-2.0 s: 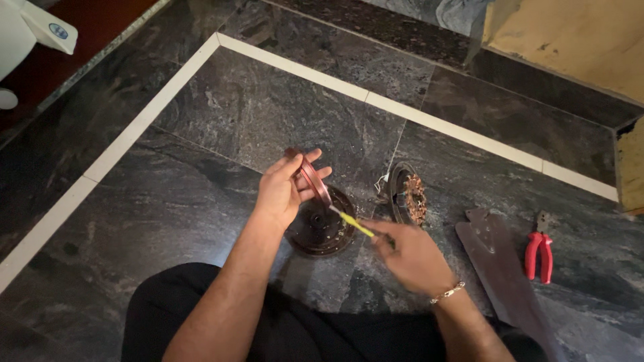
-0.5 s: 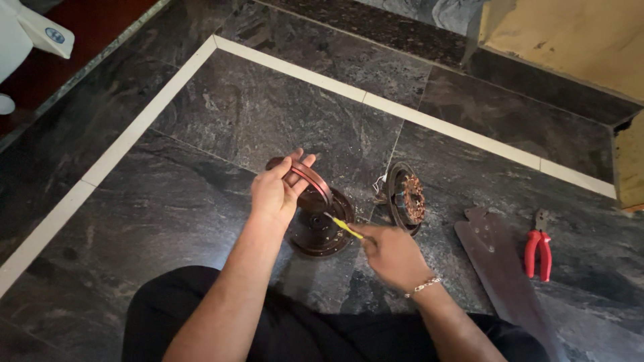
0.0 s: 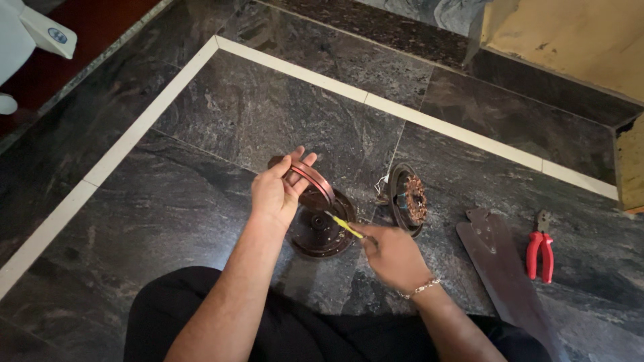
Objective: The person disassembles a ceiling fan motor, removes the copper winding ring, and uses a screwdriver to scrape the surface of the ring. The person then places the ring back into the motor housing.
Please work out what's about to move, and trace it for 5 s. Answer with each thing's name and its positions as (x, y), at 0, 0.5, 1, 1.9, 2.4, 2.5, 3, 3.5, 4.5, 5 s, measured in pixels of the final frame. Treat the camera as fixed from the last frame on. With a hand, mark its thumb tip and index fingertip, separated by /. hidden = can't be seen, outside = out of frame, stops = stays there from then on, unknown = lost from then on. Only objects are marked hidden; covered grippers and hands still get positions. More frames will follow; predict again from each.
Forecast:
copper-coloured metal ring: (303, 182) (301, 180) (302, 179) (347, 194) (370, 204) (385, 208) (364, 230) (387, 248) (393, 258) (393, 258)
yellow and green screwdriver: (363, 237) (371, 229) (368, 232) (389, 285) stops
dark brown round motor housing cover: (321, 222) (321, 222) (321, 222) (321, 222) (321, 222) (321, 222) (321, 224) (321, 223) (328, 218) (343, 192)
left hand: (284, 157)/(291, 155) (283, 157)/(291, 153) (286, 154)/(289, 154) (356, 220)/(353, 211) (366, 242)/(373, 228) (367, 248)/(367, 226) (310, 226)/(300, 200) (305, 212)/(288, 195) (294, 210)/(296, 221) (321, 182)/(309, 185)
right hand: (365, 241)/(351, 223) (373, 235)/(362, 215) (374, 236)/(364, 217) (383, 251)/(383, 243) (392, 205)/(382, 201) (388, 212)/(383, 211) (369, 238)/(368, 239) (371, 263)/(374, 259) (329, 252)/(326, 243) (344, 209)/(353, 197)

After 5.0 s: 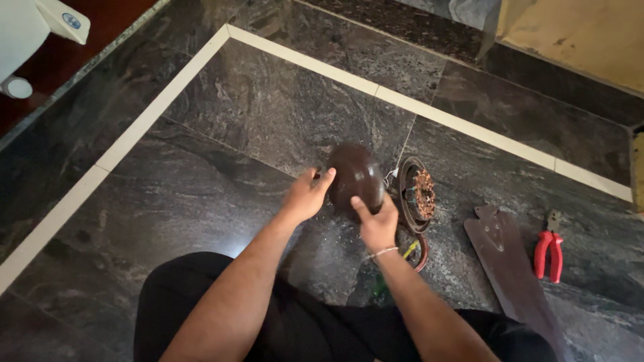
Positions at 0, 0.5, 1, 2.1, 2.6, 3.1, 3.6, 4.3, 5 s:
dark brown round motor housing cover: (355, 182) (363, 189) (338, 183) (343, 183) (343, 184) (346, 193) (346, 204) (333, 219) (333, 220)
left hand: (331, 171)/(319, 175) (352, 195)/(337, 165) (330, 193)/(331, 180) (319, 185)/(325, 154) (319, 186)/(326, 155) (317, 189)/(326, 171) (324, 177)/(315, 164) (303, 199)/(305, 186) (311, 196)/(318, 190)
right hand: (354, 199)/(363, 188) (367, 195)/(370, 186) (341, 221)/(338, 208) (369, 220)/(365, 185) (361, 225)/(361, 189) (371, 204)/(388, 171) (376, 209)/(377, 176) (362, 219)/(359, 193) (335, 222)/(346, 201)

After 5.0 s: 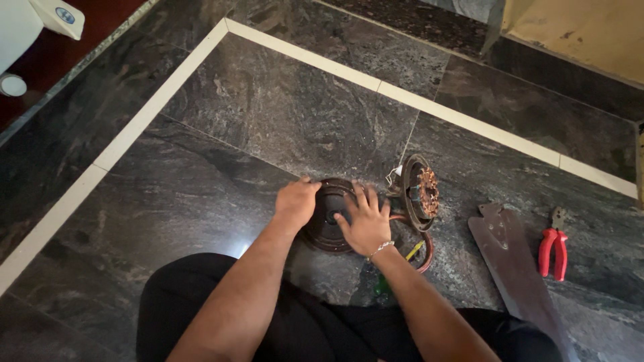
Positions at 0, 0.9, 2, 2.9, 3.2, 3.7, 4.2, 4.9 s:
right hand: (337, 217)/(347, 196) (323, 214)/(345, 190) (319, 222)/(329, 200) (328, 245)/(321, 232) (333, 239)/(330, 213) (333, 246)/(336, 227) (333, 263)/(322, 229) (355, 263)/(354, 245)

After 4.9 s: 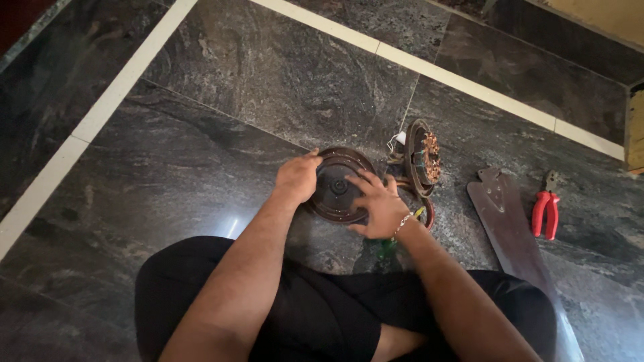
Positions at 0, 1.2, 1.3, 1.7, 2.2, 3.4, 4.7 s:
dark brown round motor housing cover: (340, 185) (340, 186) (339, 187) (340, 189) (338, 190) (338, 187) (340, 170)
left hand: (309, 170)/(319, 159) (311, 169)/(319, 159) (312, 168)/(320, 156) (314, 165)/(320, 158) (313, 166)/(319, 159) (316, 171)/(323, 161) (318, 142)/(320, 140)
right hand: (356, 233)/(354, 215) (346, 202)/(364, 168) (345, 197)/(362, 164) (362, 183)/(366, 169) (359, 190)/(346, 161) (357, 182)/(358, 167) (343, 191)/(351, 183)

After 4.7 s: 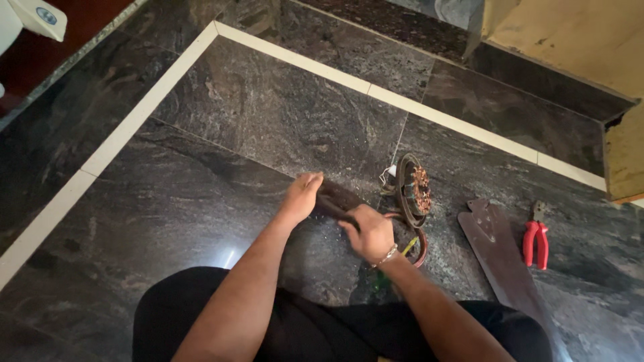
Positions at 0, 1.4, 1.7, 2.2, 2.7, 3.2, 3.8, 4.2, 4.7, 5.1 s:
dark brown round motor housing cover: (340, 202) (350, 197) (339, 185) (343, 195) (343, 190) (336, 182) (332, 177) stops
left hand: (319, 176)/(321, 174) (358, 195)/(341, 162) (316, 163)/(335, 181) (316, 198)/(326, 182) (314, 194)/(325, 174) (309, 189)/(317, 168) (304, 187)/(310, 167) stops
right hand: (343, 221)/(350, 215) (381, 189)/(367, 185) (343, 204)/(350, 196) (345, 232)/(353, 185) (348, 224)/(361, 178) (341, 224)/(358, 183) (335, 243)/(340, 207) (328, 241)/(342, 200) (346, 227)/(359, 186) (333, 236)/(345, 204)

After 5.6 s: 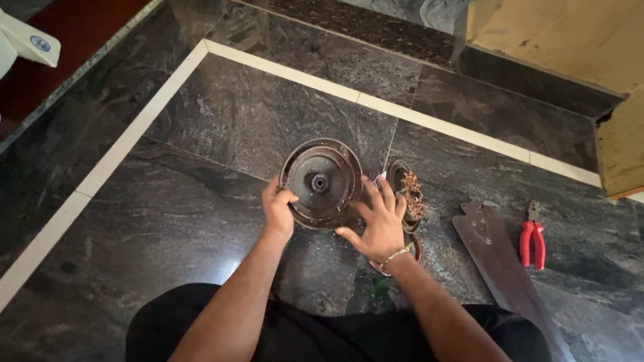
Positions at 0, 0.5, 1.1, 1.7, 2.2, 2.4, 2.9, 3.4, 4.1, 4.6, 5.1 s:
dark brown round motor housing cover: (321, 184) (325, 185) (324, 182) (325, 186) (327, 196) (323, 196) (342, 191) (344, 193) (332, 195) (324, 190) (324, 193)
left hand: (293, 197)/(297, 175) (297, 198)/(303, 174) (295, 195)/(300, 176) (296, 195)/(302, 178) (303, 194)/(308, 176) (303, 188)/(304, 180) (359, 220)/(340, 176) (355, 208)/(340, 171) (331, 186)/(322, 180) (299, 195)/(302, 184) (301, 198)/(304, 190)
right hand: (337, 232)/(355, 200) (334, 227)/(349, 194) (313, 263)/(311, 226) (334, 228)/(350, 204) (316, 253)/(332, 219) (324, 231)/(331, 220) (372, 194)/(363, 183) (368, 196)/(360, 187) (335, 230)/(333, 215) (339, 233)/(356, 204) (334, 239)/(350, 213)

